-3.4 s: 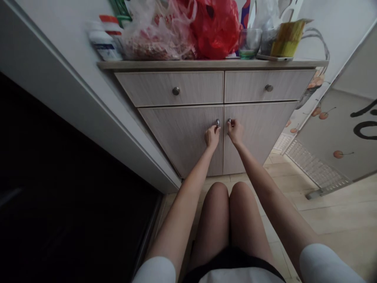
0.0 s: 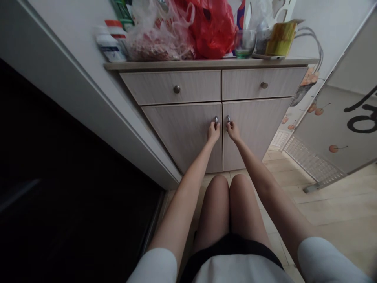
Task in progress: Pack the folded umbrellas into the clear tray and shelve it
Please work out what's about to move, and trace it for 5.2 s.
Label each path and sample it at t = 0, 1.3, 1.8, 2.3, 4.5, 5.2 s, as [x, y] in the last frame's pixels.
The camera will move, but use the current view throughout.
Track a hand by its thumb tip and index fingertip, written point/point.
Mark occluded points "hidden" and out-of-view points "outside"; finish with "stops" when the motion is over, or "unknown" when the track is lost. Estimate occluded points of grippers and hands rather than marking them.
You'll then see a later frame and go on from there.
left cabinet door: [187, 135] [151, 164] [135, 169] [124, 168] stops
right cabinet door: [252, 132] [290, 151] [305, 151] [307, 145] stops
clear plastic tray: hidden [230, 119] [230, 119] [230, 119] [229, 172] [229, 172]
left hand: [218, 124]/[219, 125] [123, 189]/[124, 188] [103, 190]/[100, 196] [96, 207]/[89, 204] unknown
right hand: [226, 120]/[225, 123] [314, 164]/[311, 164] [340, 160]/[341, 168] [347, 171]/[343, 163] [259, 175]/[260, 181] [256, 140]/[257, 140]

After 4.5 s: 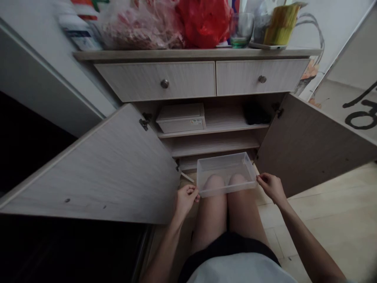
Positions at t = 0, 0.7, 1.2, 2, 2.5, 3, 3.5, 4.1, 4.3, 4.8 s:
blue folded umbrella: [250, 113] [250, 113] [246, 111] [228, 138] [221, 167] [219, 166] [223, 164] stops
navy plaid folded umbrella: [257, 113] [257, 113] [257, 113] [257, 113] [257, 113] [257, 113] [257, 113] [249, 114] [248, 114] [238, 125]
right hand: [257, 176]/[258, 182] [253, 139]/[254, 138] [248, 121]/[250, 118] [244, 144]/[243, 138] [237, 168]/[233, 162] [236, 166]/[233, 163] [251, 123]/[254, 119] [249, 124]/[254, 118] [249, 125]/[255, 117] [247, 133]/[248, 127]

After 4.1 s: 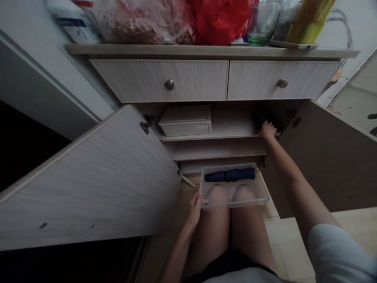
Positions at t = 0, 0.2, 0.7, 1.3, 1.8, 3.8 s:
navy plaid folded umbrella: [260, 119] [259, 120] [250, 134] [231, 190] [229, 187] [235, 186]
right hand: [259, 131]/[265, 124] [259, 132]/[266, 123] [260, 143]/[261, 136] [253, 189]/[243, 181] [249, 187]/[243, 181] unknown

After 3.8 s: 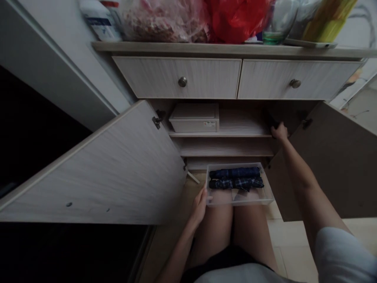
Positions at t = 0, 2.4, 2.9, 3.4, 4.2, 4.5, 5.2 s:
clear plastic tray: [238, 184] [242, 185] [242, 186] [242, 185] [269, 171] [267, 169] [260, 173]
white plastic box sleeve: [195, 118] hidden hidden [201, 125] [199, 160] [199, 162] [211, 167]
blue folded umbrella: [235, 172] [235, 172] [235, 172] [235, 172] [275, 164] [271, 163] [263, 166]
navy plaid folded umbrella: [236, 183] [236, 183] [236, 183] [236, 183] [269, 170] [267, 168] [262, 174]
black patterned folded umbrella: hidden [243, 196] [243, 196] [243, 196] [267, 178] [264, 177] [263, 184]

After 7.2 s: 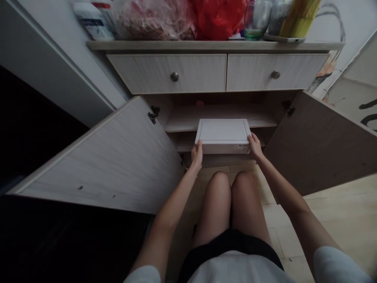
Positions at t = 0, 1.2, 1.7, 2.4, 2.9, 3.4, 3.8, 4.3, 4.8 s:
left cabinet door: [117, 161] [117, 161] [117, 161] [117, 161] [117, 161] [117, 161] [117, 161] [117, 161] [126, 162]
white plastic box sleeve: [223, 135] [223, 117] [224, 114] [222, 109] stops
left hand: [200, 140]/[203, 142] [205, 121]/[199, 118] [216, 128]/[215, 117] [215, 116]/[214, 107] [215, 114]/[213, 105] [214, 113]/[213, 104] [213, 111]/[213, 103] unknown
right hand: [248, 134]/[246, 132] [247, 115]/[249, 109] [233, 128]/[233, 118] [228, 117]/[230, 108] [226, 114]/[230, 106] [225, 113]/[229, 105] [227, 108]/[230, 102] unknown

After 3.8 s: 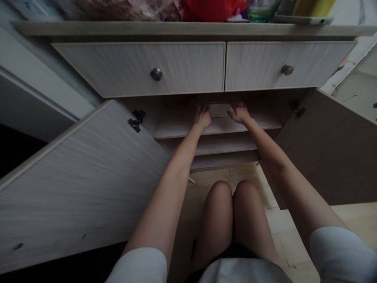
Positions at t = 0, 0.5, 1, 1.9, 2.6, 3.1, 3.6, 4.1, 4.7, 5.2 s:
left cabinet door: [88, 187] [88, 187] [102, 187] [174, 154] [181, 140] [180, 136] stops
right cabinet door: [328, 151] [328, 151] [325, 154] [274, 138] [264, 134] stops

